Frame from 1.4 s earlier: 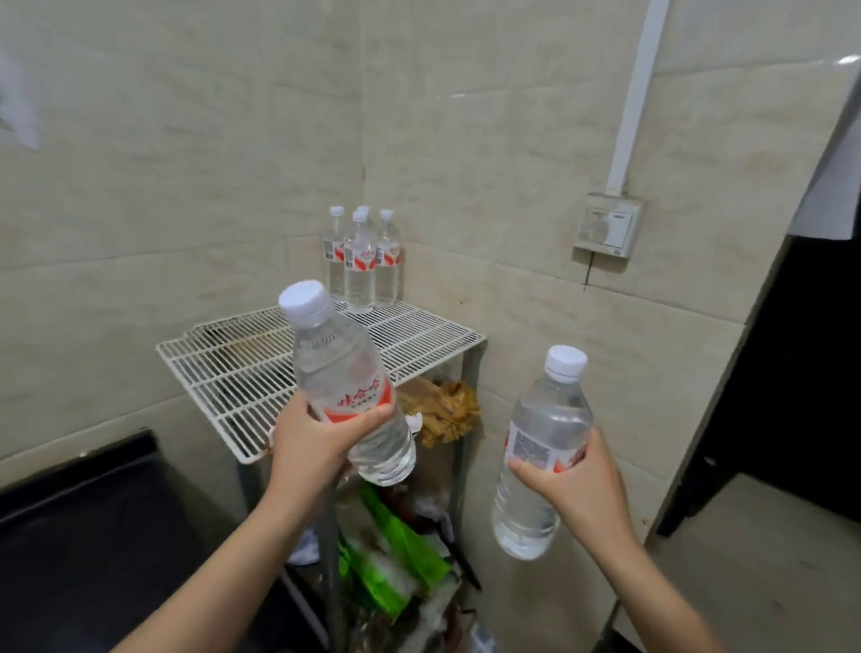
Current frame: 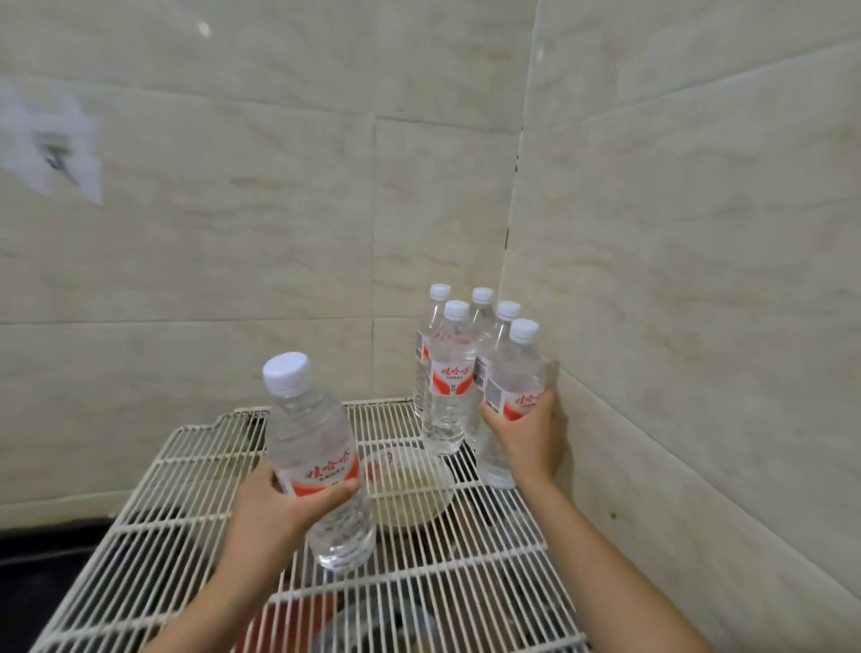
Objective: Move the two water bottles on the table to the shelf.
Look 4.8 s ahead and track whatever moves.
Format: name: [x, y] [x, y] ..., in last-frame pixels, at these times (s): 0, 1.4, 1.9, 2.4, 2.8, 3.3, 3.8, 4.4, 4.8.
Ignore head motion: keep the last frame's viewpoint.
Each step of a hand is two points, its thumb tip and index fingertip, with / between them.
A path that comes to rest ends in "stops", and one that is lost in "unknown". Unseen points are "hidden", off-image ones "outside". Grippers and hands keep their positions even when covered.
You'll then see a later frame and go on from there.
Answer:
clear water bottle with red label: [318, 464] [459, 399] [464, 389] stops
left hand: [371, 499]/[339, 455] [486, 432]/[450, 398] [317, 512]/[286, 469] outside unknown
right hand: [480, 402]/[530, 392] [483, 451]/[534, 413] [413, 470]/[429, 423] outside/[98, 592] unknown

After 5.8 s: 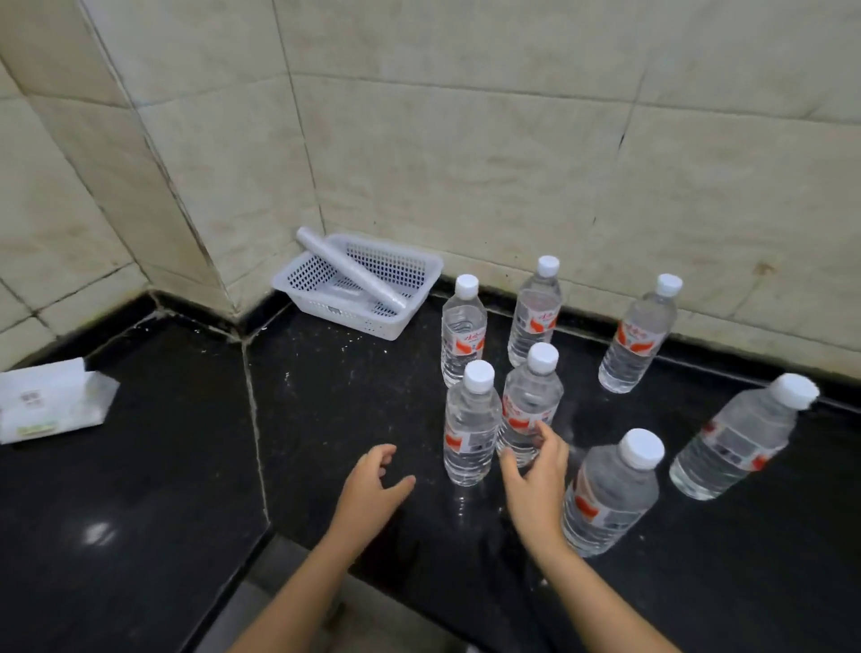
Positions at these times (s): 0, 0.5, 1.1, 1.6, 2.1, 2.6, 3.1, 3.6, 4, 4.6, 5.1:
clear water bottle with red label: [471, 424] [470, 419] [377, 402] [434, 437] outside outside hidden hidden hidden hidden hidden
clear water bottle with red label: [529, 404] [529, 403] [522, 417] [507, 540] outside hidden hidden hidden hidden hidden hidden
left hand: [413, 476]/[396, 444] [481, 451]/[475, 396] [388, 418]/[387, 401] [447, 473]/[432, 434] outside/[612, 650] unknown
right hand: [506, 452]/[531, 421] [502, 411]/[567, 389] [489, 415]/[543, 411] [471, 540]/[521, 517] outside unknown

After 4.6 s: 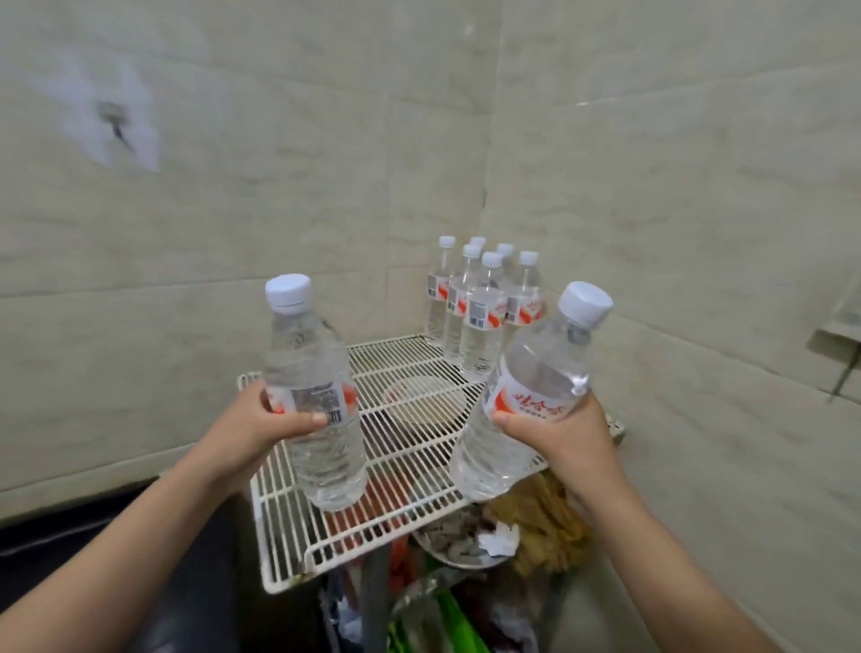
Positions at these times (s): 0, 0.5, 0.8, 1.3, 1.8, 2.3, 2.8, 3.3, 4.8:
clear water bottle with red label: [313, 394] [389, 357] [381, 365] [388, 366] [372, 330] [317, 305] [352, 295] [375, 299] hidden
clear water bottle with red label: [529, 393] [478, 352] [474, 351] [471, 350] [456, 337] [409, 290] [405, 294] [408, 294] hidden
left hand: [341, 431]/[338, 424] [392, 370]/[416, 356] [393, 380]/[382, 360] [423, 356]/[344, 320] [392, 323]/[363, 300] [337, 298]/[306, 279] [371, 291]/[342, 270] [392, 298]/[367, 278] unknown
right hand: [485, 421]/[511, 367] [452, 372]/[468, 333] [454, 371]/[458, 331] [450, 368]/[458, 329] [436, 349]/[442, 314] [387, 295]/[408, 279] [397, 309]/[400, 295] [428, 337]/[435, 327] unknown

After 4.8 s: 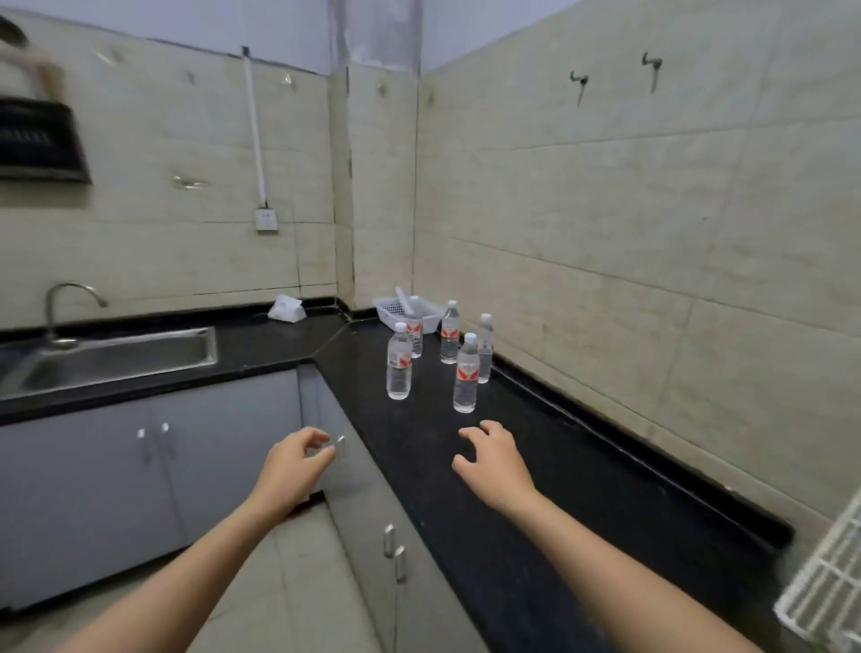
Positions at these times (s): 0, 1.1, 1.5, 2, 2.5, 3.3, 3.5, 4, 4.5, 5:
clear water bottle with red label: [414, 334] [414, 334] [414, 334] [414, 334] [414, 334] [415, 332] [415, 332] [399, 309] [370, 272] [352, 313]
clear water bottle with red label: [449, 333] [449, 333] [449, 333] [449, 333] [449, 333] [450, 331] [449, 334] [428, 305] [391, 278] [317, 341]
left hand: [330, 445]/[329, 437] [241, 397]/[242, 396] [253, 376]/[254, 378] [317, 336]/[320, 337] [385, 314]/[390, 312] [416, 328]/[416, 317] [415, 328]/[415, 317] [393, 307]/[398, 295] [358, 272]/[367, 258] [333, 309]/[353, 294]
right hand: [456, 452]/[460, 424] [313, 390]/[319, 382] [314, 370]/[321, 365] [349, 322]/[361, 314] [424, 318]/[439, 316] [435, 332]/[455, 325] [434, 333]/[456, 331] [415, 306]/[431, 297] [377, 278]/[397, 267] [311, 330]/[331, 324]

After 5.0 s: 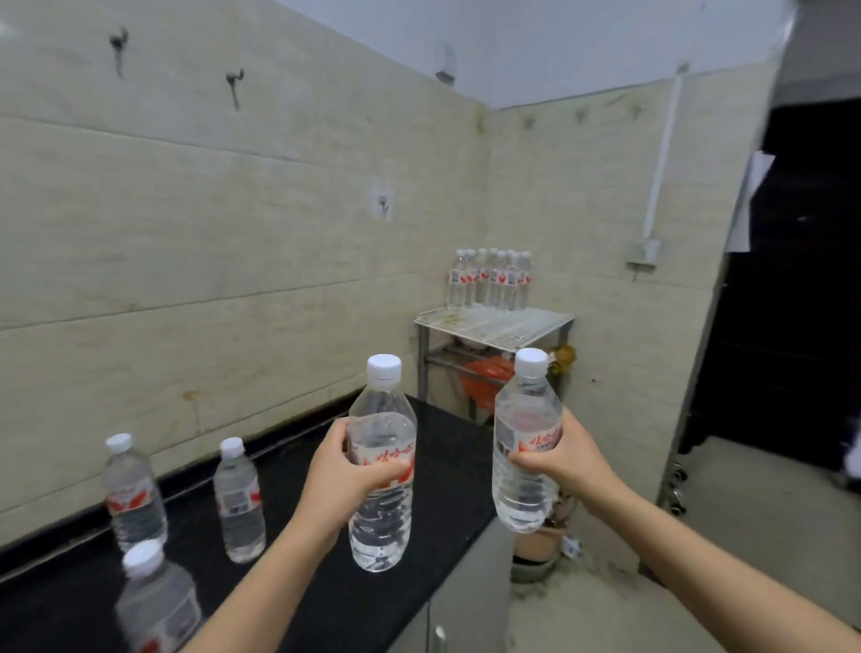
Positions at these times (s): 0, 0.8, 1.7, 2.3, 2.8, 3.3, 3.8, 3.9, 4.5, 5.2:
clear water bottle with red label: [381, 463] [532, 393] [545, 275] [489, 277] [480, 278] [482, 276] [484, 277] [484, 278] [485, 278] hidden
clear water bottle with red label: [526, 440] [610, 400] [586, 281] [498, 280] [481, 280] [485, 279] [485, 279] [485, 279] [485, 279] hidden
left hand: [409, 468]/[384, 427] [544, 403]/[530, 382] [551, 280]/[526, 273] [491, 280]/[473, 276] [479, 282]/[464, 278] [481, 280]/[467, 276] [483, 284]/[468, 278] [483, 288]/[465, 280] [467, 327]/[450, 324] [555, 407]/[544, 415]
right hand: [504, 460]/[518, 407] [604, 411]/[606, 386] [581, 286]/[584, 270] [494, 282]/[493, 272] [476, 283]/[477, 272] [496, 291]/[493, 276] [499, 297]/[493, 287] [497, 301]/[491, 291] [480, 316]/[464, 312] [535, 387]/[512, 388]

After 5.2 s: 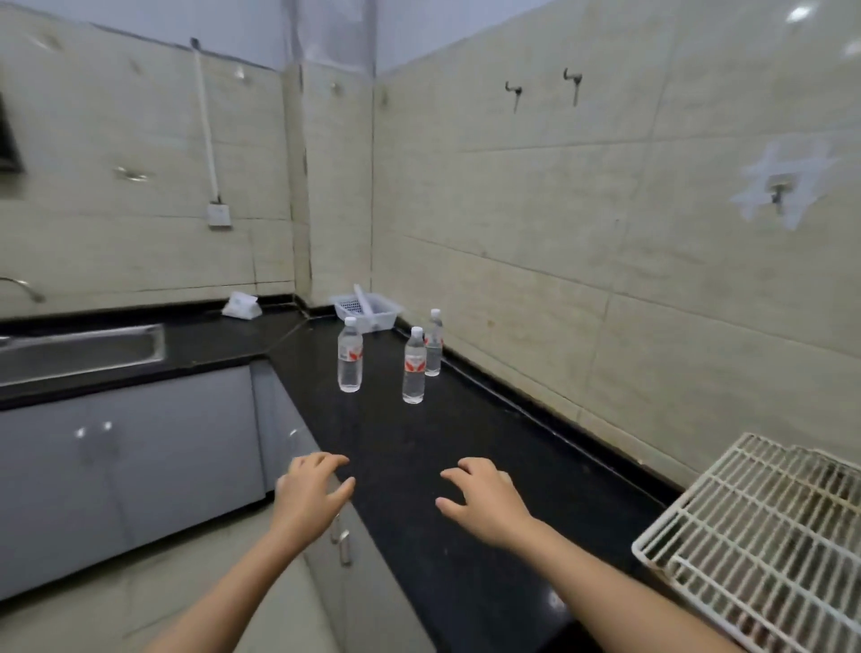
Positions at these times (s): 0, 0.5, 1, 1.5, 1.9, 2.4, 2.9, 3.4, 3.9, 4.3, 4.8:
clear water bottle with red label: [350, 355] [350, 355] [350, 355] [350, 355] [350, 355] [350, 355] [356, 354] [353, 355] [355, 355] [352, 355] [346, 378]
clear water bottle with red label: [414, 366] [414, 366] [414, 366] [414, 366] [414, 366] [414, 366] [414, 366] [416, 366] [393, 368] [362, 369] [328, 402]
left hand: [353, 471]/[346, 454] [112, 491]/[111, 481] [164, 407]/[160, 398] [256, 367]/[256, 363] [303, 354]/[308, 352] [329, 362]/[337, 354] [361, 354]/[351, 340] [358, 355]/[354, 342] [356, 353]/[359, 341] [348, 356]/[358, 341] [336, 378]/[356, 365]
right hand: [436, 495]/[441, 466] [242, 481]/[256, 457] [242, 411]/[251, 396] [305, 384]/[317, 377] [332, 373]/[348, 370] [344, 387]/[362, 389] [391, 374]/[415, 374] [401, 367]/[424, 367] [385, 367]/[401, 371] [358, 364]/[372, 372] [325, 396]/[335, 408]

